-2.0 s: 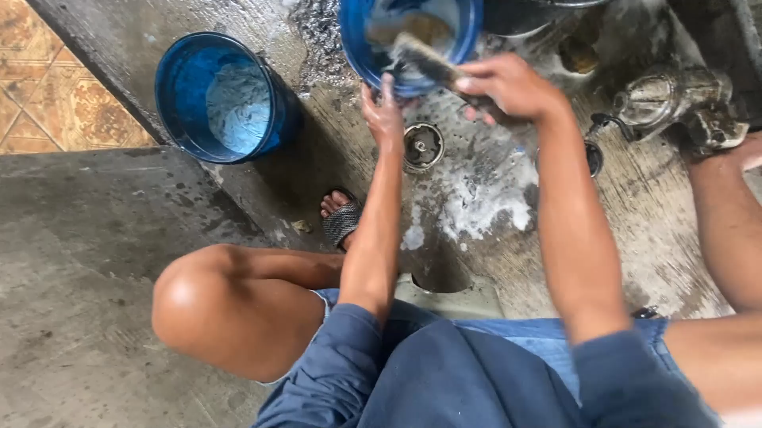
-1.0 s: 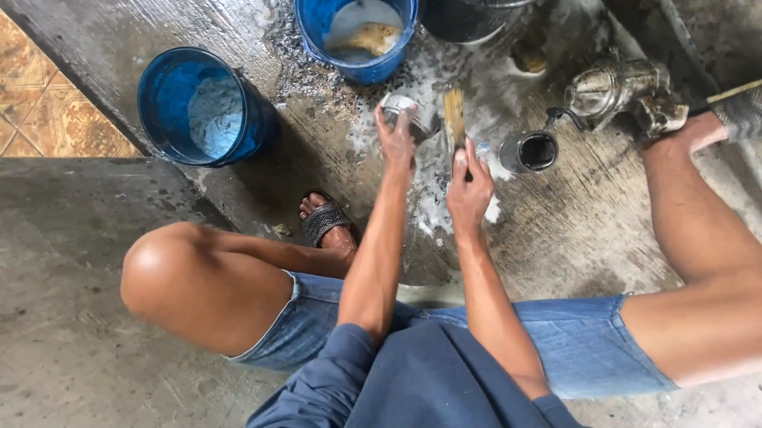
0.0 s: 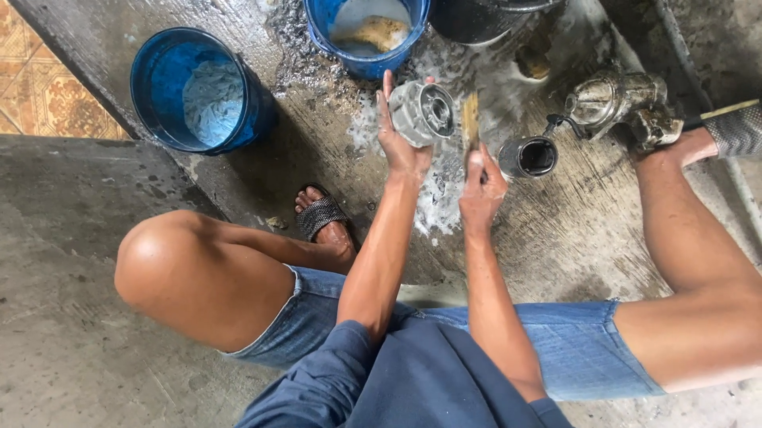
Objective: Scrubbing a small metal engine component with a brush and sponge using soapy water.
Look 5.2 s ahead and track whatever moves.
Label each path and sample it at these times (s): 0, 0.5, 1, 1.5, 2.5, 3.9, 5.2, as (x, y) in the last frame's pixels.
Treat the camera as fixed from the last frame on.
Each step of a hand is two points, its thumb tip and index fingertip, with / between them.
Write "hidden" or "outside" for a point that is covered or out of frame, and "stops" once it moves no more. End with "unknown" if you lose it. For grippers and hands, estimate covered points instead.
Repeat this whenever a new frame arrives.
round silver metal engine part: (423, 113) (410, 105) (441, 125) (437, 124) (453, 117) stops
wooden scrub brush: (472, 128) (458, 148) (452, 141) (466, 153) (464, 120) (477, 98) (467, 127)
left hand: (379, 96)/(385, 69) (380, 95)/(405, 71) (425, 99)/(443, 98) (431, 93)/(440, 98) (428, 94)/(450, 81) (422, 103)/(450, 85) (447, 117)/(453, 85)
right hand: (473, 157)/(471, 144) (471, 169)/(472, 154) (469, 147)/(467, 143) (480, 162)/(476, 163) (483, 136)/(483, 147) (492, 115)/(478, 113) (482, 142)/(482, 148)

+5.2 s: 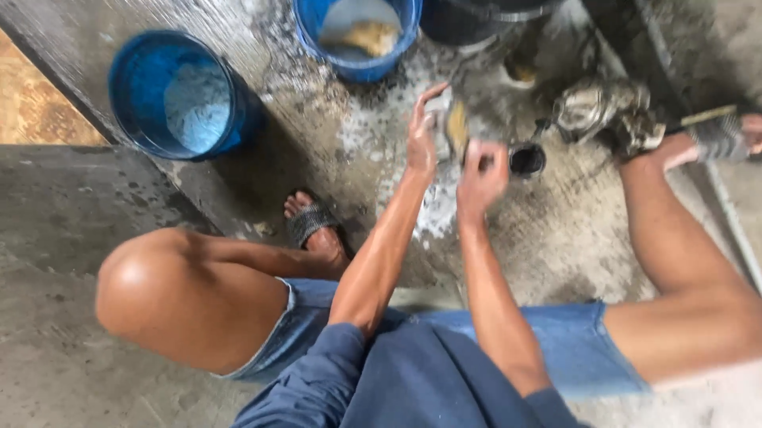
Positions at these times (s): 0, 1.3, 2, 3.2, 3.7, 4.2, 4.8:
round silver metal engine part: (442, 124) (426, 104) (442, 111) (417, 99) (435, 112) (427, 104) (419, 99)
wooden scrub brush: (458, 131) (469, 148) (475, 143) (486, 137) (472, 141) (500, 138) (482, 132)
left hand: (439, 121)/(445, 89) (400, 91)/(420, 58) (433, 93)/(446, 66) (384, 84)/(400, 72) (407, 91)/(422, 82) (392, 86)/(408, 75) (402, 89)/(411, 53)
right hand: (474, 146)/(474, 153) (489, 159)/(491, 169) (496, 152)/(503, 160) (503, 148)/(507, 161) (494, 144)/(507, 155) (524, 143)/(528, 153) (492, 144)/(491, 144)

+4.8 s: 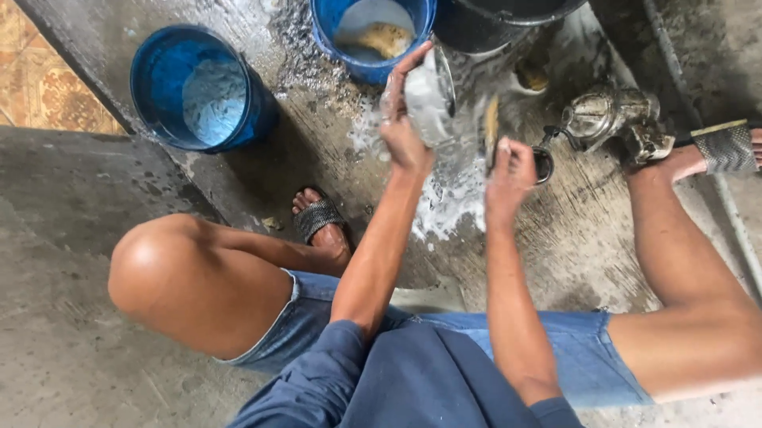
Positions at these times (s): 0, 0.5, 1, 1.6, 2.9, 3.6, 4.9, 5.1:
round silver metal engine part: (430, 95) (452, 107) (454, 101) (444, 107) (449, 123) (461, 133) (428, 110) (435, 113)
wooden scrub brush: (491, 131) (490, 122) (466, 142) (491, 136) (489, 134) (499, 120) (481, 138) (481, 122)
left hand: (413, 85)/(424, 50) (432, 79)/(459, 83) (436, 82)/(438, 84) (454, 103)/(428, 89) (434, 99)/(436, 100) (445, 102)/(442, 119) (420, 97)/(401, 102) (430, 101)/(410, 106)
right hand: (500, 144)/(499, 143) (498, 131)/(475, 117) (468, 155)/(479, 156) (496, 156)/(494, 164) (500, 147)/(483, 162) (511, 136)/(510, 138) (498, 149)/(504, 161) (491, 137)/(496, 152)

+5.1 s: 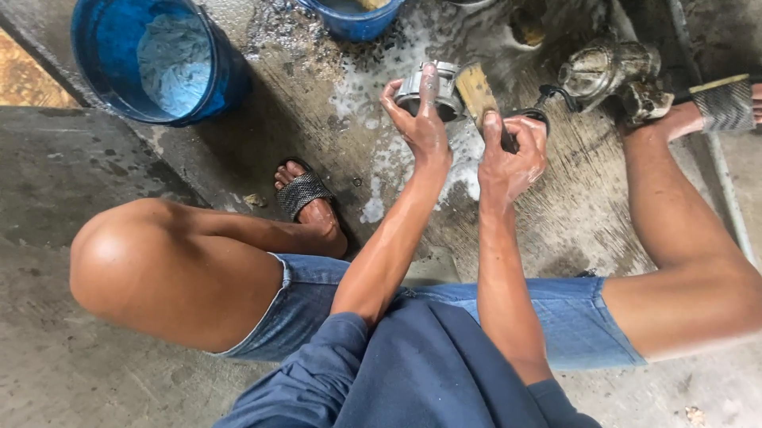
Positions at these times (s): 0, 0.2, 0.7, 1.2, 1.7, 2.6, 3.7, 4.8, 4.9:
round silver metal engine part: (431, 90) (428, 92) (409, 86) (375, 97) (381, 96) (387, 81) (398, 103) (389, 101) (389, 100)
wooden scrub brush: (481, 100) (485, 109) (467, 118) outside outside (399, 47) (414, 52) (403, 46) (406, 45)
blue bucket of soapy water with sponge: (352, 12) (352, 12) (352, 12) (352, 12) (352, 12) (393, 8) (414, 17) (405, 10) (406, 7)
left hand: (426, 77)/(404, 81) (426, 78)/(396, 77) (391, 73)/(377, 77) (349, 80)/(367, 76) (355, 78)/(376, 79) (408, 76)/(373, 45) (416, 100)/(381, 62) (405, 89)/(365, 54) (406, 86)/(365, 53)
right hand: (492, 117)/(495, 133) (496, 125)/(500, 141) (482, 134)/(488, 144) (401, 2)/outside outside (408, 75)/(416, 74) (413, 75)/(422, 73) (417, 63)/(418, 63) (417, 65)/(422, 63)

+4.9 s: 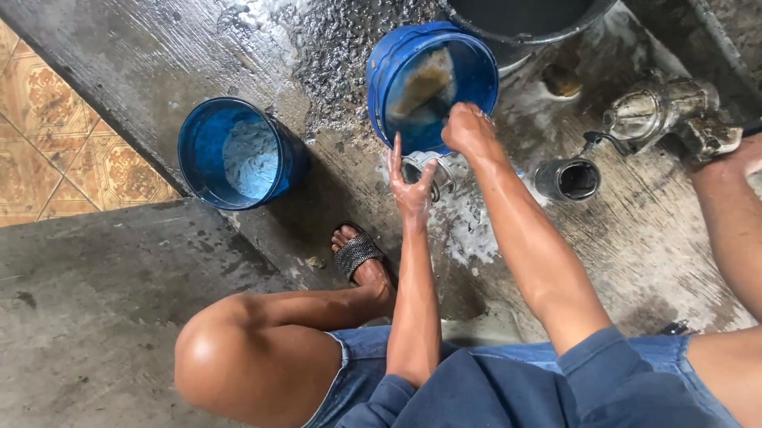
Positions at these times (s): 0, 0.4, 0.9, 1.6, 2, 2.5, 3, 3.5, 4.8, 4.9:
round silver metal engine part: (424, 174) (418, 169) (421, 159) (426, 166) (425, 164) (435, 166) (434, 170) (440, 159) (442, 155) (432, 155)
wooden scrub brush: (437, 112) (428, 124) (460, 186) (465, 174) (474, 176) (472, 177) (475, 182) (481, 176) (509, 149) (502, 182)
blue bucket of soapy water with sponge: (432, 88) (430, 86) (392, 91) stops
left hand: (439, 159)/(397, 134) (425, 154)/(396, 132) (405, 133)/(406, 142) (420, 133)/(409, 142) (427, 136)/(412, 142) (428, 142)/(421, 149) (433, 147)/(425, 150) (431, 136)/(421, 140) (433, 142)/(414, 143) (429, 139)/(408, 144)
right hand: (449, 129)/(454, 124) (451, 125)/(450, 130) (474, 216)/(480, 199) (475, 202)/(480, 187) (487, 206)/(495, 190) (482, 206)/(489, 191) (488, 208)/(495, 193) (491, 206)/(499, 190) (517, 189)/(506, 194) (513, 209)/(505, 213)

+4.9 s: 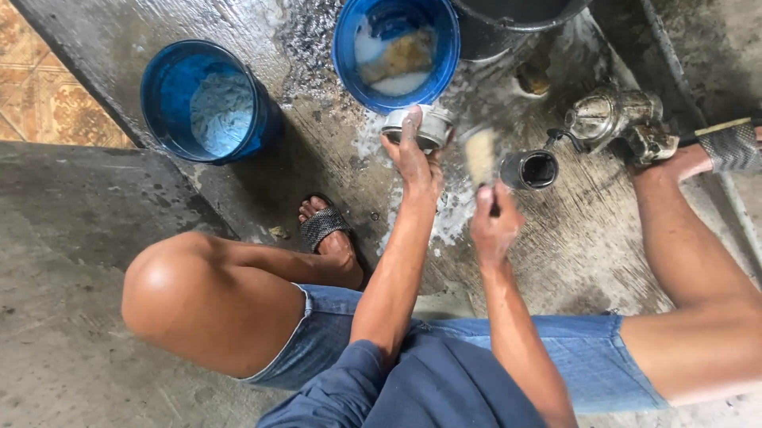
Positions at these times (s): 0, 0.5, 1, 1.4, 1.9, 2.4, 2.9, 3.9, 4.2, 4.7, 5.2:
round silver metal engine part: (418, 128) (426, 131) (434, 121) (432, 141) (419, 139) (413, 135) (413, 127) (408, 128) (397, 130) (396, 134) (410, 136)
wooden scrub brush: (481, 160) (477, 152) (486, 151) (482, 167) (473, 163) (463, 157) (466, 150) (463, 147) (492, 141) (457, 149) (464, 144)
left hand: (418, 110)/(396, 117) (442, 104)/(401, 117) (441, 105)/(398, 111) (445, 121)/(399, 127) (430, 110)/(378, 128) (422, 108)/(381, 120) (422, 104)/(380, 119) (417, 108)/(379, 122) (402, 109)/(364, 127) (402, 116)/(366, 135) (411, 115)/(382, 132)
right hand: (489, 185)/(482, 191) (476, 181)/(485, 171) (487, 176)/(498, 167) (483, 187)/(491, 177) (477, 187)/(488, 177) (469, 188)/(474, 177) (477, 176)/(485, 166) (470, 175)/(478, 165) (494, 171)/(501, 162) (468, 173)/(478, 161) (471, 174)/(478, 163)

